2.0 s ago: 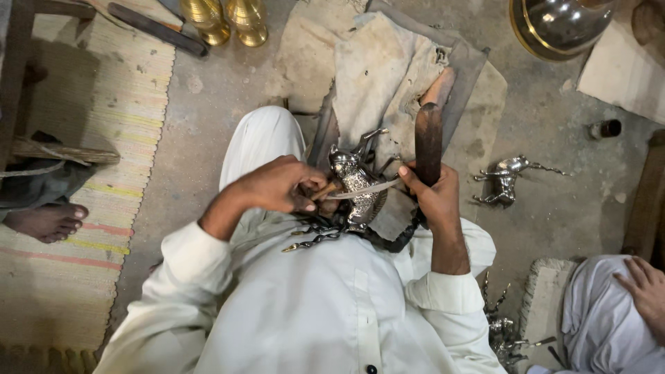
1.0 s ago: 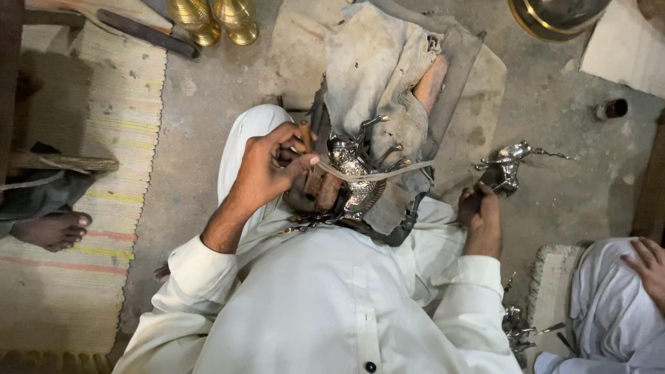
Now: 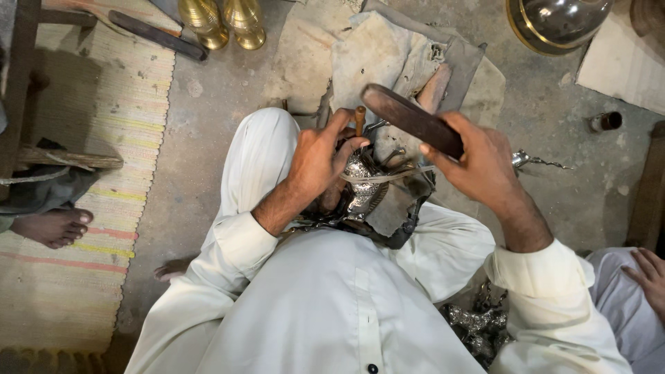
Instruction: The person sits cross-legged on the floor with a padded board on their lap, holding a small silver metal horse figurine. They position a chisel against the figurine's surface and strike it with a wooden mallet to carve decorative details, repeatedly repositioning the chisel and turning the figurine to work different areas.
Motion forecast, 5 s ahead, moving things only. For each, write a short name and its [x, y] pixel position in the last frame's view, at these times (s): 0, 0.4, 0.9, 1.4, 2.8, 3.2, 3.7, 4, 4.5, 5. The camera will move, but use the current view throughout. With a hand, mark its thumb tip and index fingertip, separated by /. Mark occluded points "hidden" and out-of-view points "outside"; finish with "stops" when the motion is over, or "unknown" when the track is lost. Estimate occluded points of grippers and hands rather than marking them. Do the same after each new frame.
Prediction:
dark wooden mallet stick: [426, 127] [464, 103] [469, 79] [476, 73] [472, 91] [485, 86] [480, 75] [453, 65] [469, 69] [470, 76]
small wooden-handled chisel: [359, 122] [362, 122] [364, 119] [366, 119] [348, 130] stops
left hand: [367, 140]/[353, 116] [367, 140]/[353, 122] [369, 139]/[360, 115] [370, 140]/[361, 115] [357, 143]/[346, 116] [357, 145]/[343, 125] [357, 141]/[341, 121] [357, 139]/[340, 117] [356, 144]/[340, 129] [354, 144]/[340, 126]
right hand: [422, 150]/[436, 127] [458, 113]/[455, 92] [465, 95]/[473, 78] [467, 89]/[482, 77] [451, 97]/[440, 76] [463, 90]/[454, 77] [453, 76]/[444, 61] [454, 82]/[450, 55] [457, 73]/[451, 54] [456, 79]/[451, 64]

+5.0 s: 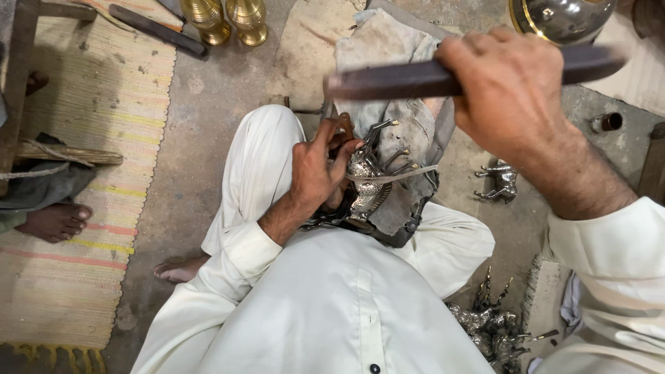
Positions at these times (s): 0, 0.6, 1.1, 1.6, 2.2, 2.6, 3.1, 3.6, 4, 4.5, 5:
dark wooden mallet stick: [474, 75] [492, 91] [489, 95] [463, 88] [496, 101] [498, 108] [487, 113] [477, 116] [488, 121] [471, 121] [494, 133]
small wooden-handled chisel: [346, 127] [346, 132] [345, 133] [344, 132] [341, 142] [342, 149] [343, 148] [346, 147] [349, 148] [357, 144] [356, 143]
left hand: [356, 142]/[342, 124] [357, 144]/[345, 123] [359, 144]/[344, 131] [357, 143]/[343, 130] [351, 150]/[340, 116] [355, 152]/[348, 128] [355, 152]/[352, 131] [356, 151]/[352, 136] [344, 156]/[354, 134] stops
right hand: [460, 78]/[455, 62] [466, 89]/[457, 75] [461, 87]/[451, 77] [454, 93]/[450, 67] [466, 99]/[453, 90] [469, 110]/[456, 102] [470, 111]/[460, 98] [466, 108]/[468, 97] [474, 120]/[469, 106] [472, 124]/[468, 108] [477, 134]/[469, 117]

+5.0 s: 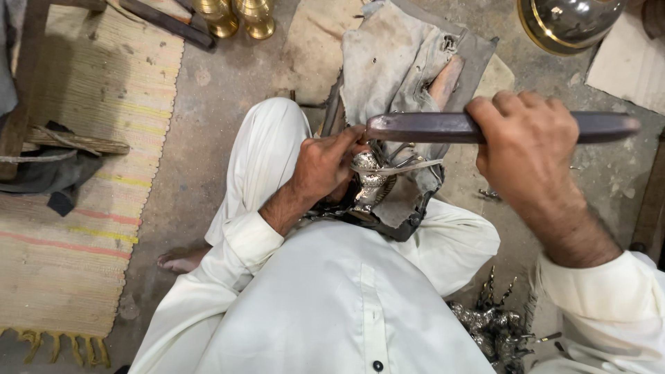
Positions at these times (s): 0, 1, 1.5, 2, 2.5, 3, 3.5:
dark wooden mallet stick: [502, 128] [492, 120] [499, 117] [490, 110] [487, 98] [482, 108] [490, 123]
small wooden-handled chisel: [362, 137] [362, 126] stops
left hand: [350, 154]/[360, 126] [364, 143]/[360, 119] [364, 143]/[361, 117] [356, 141]/[363, 114] [355, 143]/[363, 116] [356, 142]/[369, 118] [349, 140]/[367, 120]
right hand: [484, 129]/[477, 111] [479, 122]/[474, 102] [484, 117]/[476, 98] [481, 111]/[477, 96] [475, 110]/[484, 92] [481, 116]/[485, 98] [478, 133]/[473, 109]

